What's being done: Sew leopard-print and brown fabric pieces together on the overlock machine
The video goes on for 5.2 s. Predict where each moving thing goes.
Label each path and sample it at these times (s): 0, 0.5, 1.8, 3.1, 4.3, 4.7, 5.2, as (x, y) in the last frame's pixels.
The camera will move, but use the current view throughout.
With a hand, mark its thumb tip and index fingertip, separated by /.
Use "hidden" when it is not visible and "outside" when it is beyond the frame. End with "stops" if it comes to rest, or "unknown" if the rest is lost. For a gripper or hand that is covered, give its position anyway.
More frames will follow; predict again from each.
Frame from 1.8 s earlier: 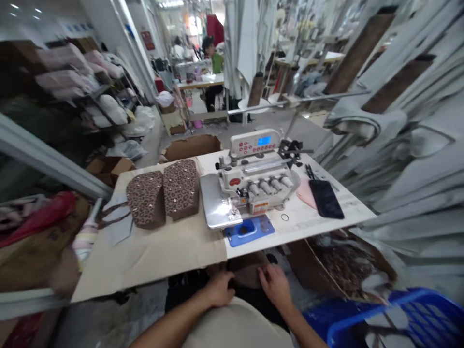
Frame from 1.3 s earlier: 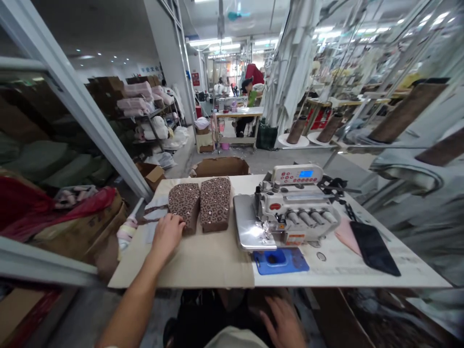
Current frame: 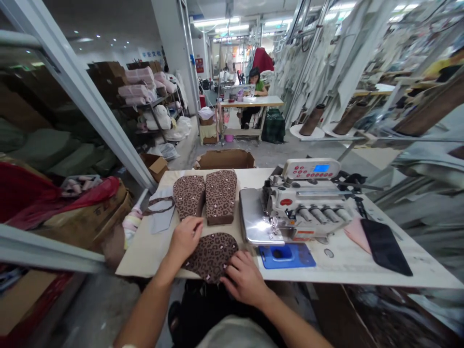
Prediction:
leopard-print fabric piece with brown back: (220, 192) (222, 185) (208, 257) (249, 262) (255, 269) (266, 276) (268, 258)
left hand: (199, 223)/(204, 221) (220, 201)/(223, 202) (178, 253)/(182, 251) (223, 248)/(207, 245) (252, 221)/(255, 216) (270, 257)/(284, 245) (269, 243)/(279, 235)
right hand: (221, 279)/(226, 276) (232, 268)/(229, 251) (235, 245)/(235, 247) (281, 258)/(281, 260) (262, 303)/(253, 298) (263, 302)/(254, 300) (277, 287)/(269, 293)

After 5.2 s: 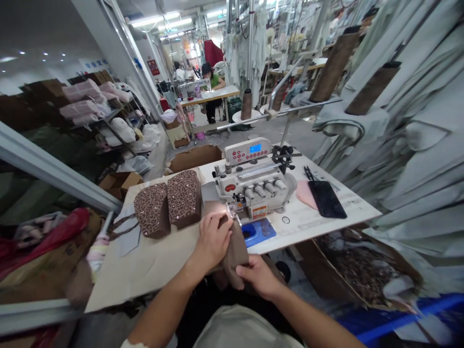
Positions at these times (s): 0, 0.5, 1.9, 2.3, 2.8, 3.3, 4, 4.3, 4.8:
leopard-print fabric piece with brown back: (232, 246) (217, 207) (217, 227) (227, 241) (275, 279) (264, 278) (252, 275) (252, 275) hidden
leopard-print fabric piece: (151, 207) (151, 207) (151, 207) (151, 207) (151, 207) (151, 207) (151, 207) (148, 208) (137, 262)
left hand: (227, 232)/(235, 222) (226, 229)/(232, 227) (210, 232)/(204, 209) (220, 256)/(222, 236) (263, 296)/(267, 288) (242, 285)/(246, 276) (221, 309)/(231, 291) (156, 229)/(158, 229) (157, 285)/(164, 287)
right hand: (236, 270)/(235, 277) (227, 236)/(227, 241) (235, 233)/(236, 238) (232, 275)/(234, 279) (286, 285)/(278, 277) (281, 279)/(289, 288) (249, 281)/(253, 264) (244, 287)/(245, 267) (199, 283)/(189, 268)

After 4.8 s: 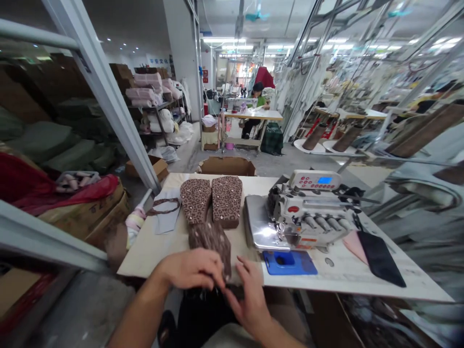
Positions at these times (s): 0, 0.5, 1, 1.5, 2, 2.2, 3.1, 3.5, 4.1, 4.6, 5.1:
leopard-print fabric piece: (210, 245) (210, 260) (228, 259) (210, 243) (210, 243) (210, 243) hidden hidden hidden hidden hidden
leopard-print fabric piece with brown back: (226, 197) (226, 197) (227, 195) (230, 234) (206, 272) (208, 267) (209, 264) (216, 267) (284, 280) (269, 273) (273, 280)
left hand: (214, 273)/(216, 278) (174, 253)/(185, 255) (230, 214)/(231, 214) (233, 269)/(236, 277) (181, 256)/(186, 256) (181, 257)/(184, 256) (188, 252)/(182, 257) (191, 248)/(184, 242) (263, 255)/(242, 242) (261, 231)/(260, 222) (277, 262)/(290, 250)
right hand: (233, 288)/(230, 269) (235, 271)/(226, 270) (243, 285)/(240, 285) (239, 276)/(241, 249) (230, 258)/(230, 258) (229, 253)/(231, 242) (225, 245)/(229, 245) (244, 257)/(243, 264) (307, 279)/(302, 279) (283, 293)/(274, 287) (268, 302)/(261, 298)

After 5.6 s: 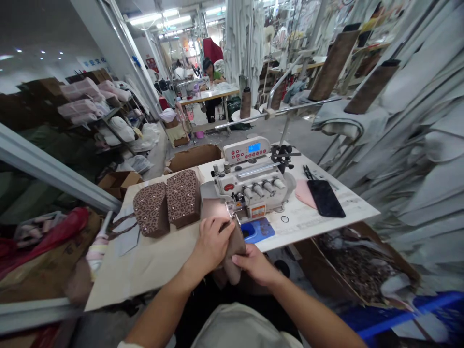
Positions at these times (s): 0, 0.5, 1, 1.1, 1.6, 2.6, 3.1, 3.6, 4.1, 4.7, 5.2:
leopard-print fabric piece with brown back: (232, 244) (215, 205) (215, 209) (215, 209) (213, 210) (271, 259) (266, 274) (252, 277) (251, 276) hidden hidden
leopard-print fabric piece: (149, 208) (149, 208) (149, 208) (149, 208) (149, 208) (149, 208) (149, 208) (149, 208) (149, 208) (155, 252) (173, 260)
left hand: (225, 234)/(236, 225) (225, 229)/(232, 226) (228, 227)/(236, 224) (230, 226)/(237, 223) (209, 215)/(211, 204) (263, 281)/(267, 265) (238, 281)/(246, 277) (235, 292)/(242, 279) (172, 239)/(177, 235) (163, 270)/(171, 269) (136, 270)/(151, 259)
right hand: (231, 259)/(228, 258) (225, 235)/(225, 241) (232, 232)/(232, 235) (234, 231)/(234, 233) (235, 231)/(235, 232) (280, 285)/(268, 267) (279, 277)/(286, 282) (263, 272)/(265, 276) (250, 286)/(254, 266) (198, 278)/(188, 264) (191, 264)/(187, 266)

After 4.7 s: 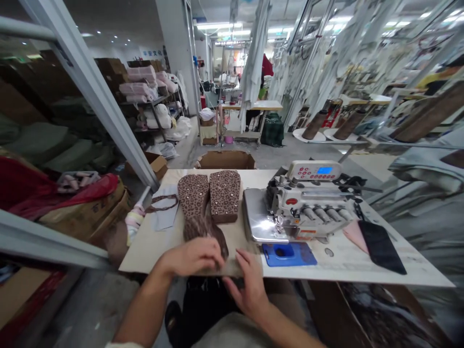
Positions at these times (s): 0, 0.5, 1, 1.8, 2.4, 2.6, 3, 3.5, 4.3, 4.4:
leopard-print fabric piece: (205, 238) (209, 252) (216, 255) (212, 246) hidden hidden hidden hidden hidden hidden
leopard-print fabric piece with brown back: (225, 192) (225, 192) (226, 190) (211, 283) (210, 261) (211, 261) (212, 260) (210, 259) (221, 265) (234, 261)
left hand: (214, 258)/(218, 260) (173, 248)/(186, 243) (227, 208)/(228, 209) (191, 263)/(192, 266) (183, 255)/(188, 252) (184, 254)/(188, 251) (185, 252)/(188, 250) (188, 249)/(183, 252) (196, 247)/(188, 244) (213, 243)/(200, 243)
right hand: (232, 279)/(229, 261) (227, 262)/(223, 263) (227, 272)/(233, 275) (232, 269)/(224, 258) (234, 251)/(237, 250) (235, 250)/(238, 252) (241, 254)/(243, 257) (228, 239)/(232, 241) (249, 259)/(250, 264) (266, 259)/(266, 263)

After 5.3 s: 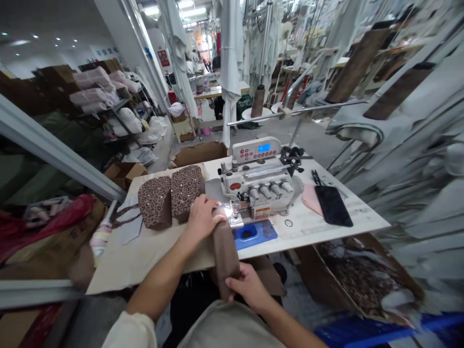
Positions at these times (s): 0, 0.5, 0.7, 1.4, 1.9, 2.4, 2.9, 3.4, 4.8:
leopard-print fabric piece with brown back: (226, 253) (232, 256) (233, 253) (220, 205) (217, 209) (216, 204) (216, 234) (264, 238) (247, 277)
left hand: (222, 216)/(220, 209) (231, 238)/(239, 224) (229, 234)/(237, 225) (229, 227)/(233, 227) (234, 225)/(238, 224) (213, 213)/(217, 204) (208, 241)/(208, 223) (274, 288)/(280, 248) (231, 307)/(237, 296)
right hand: (223, 281)/(225, 279) (227, 281)/(227, 285) (230, 279)/(230, 282) (229, 235)/(228, 239) (234, 232)/(234, 236) (237, 231)/(236, 233) (239, 237)/(239, 244) (257, 280)/(254, 267) (251, 274)/(252, 262)

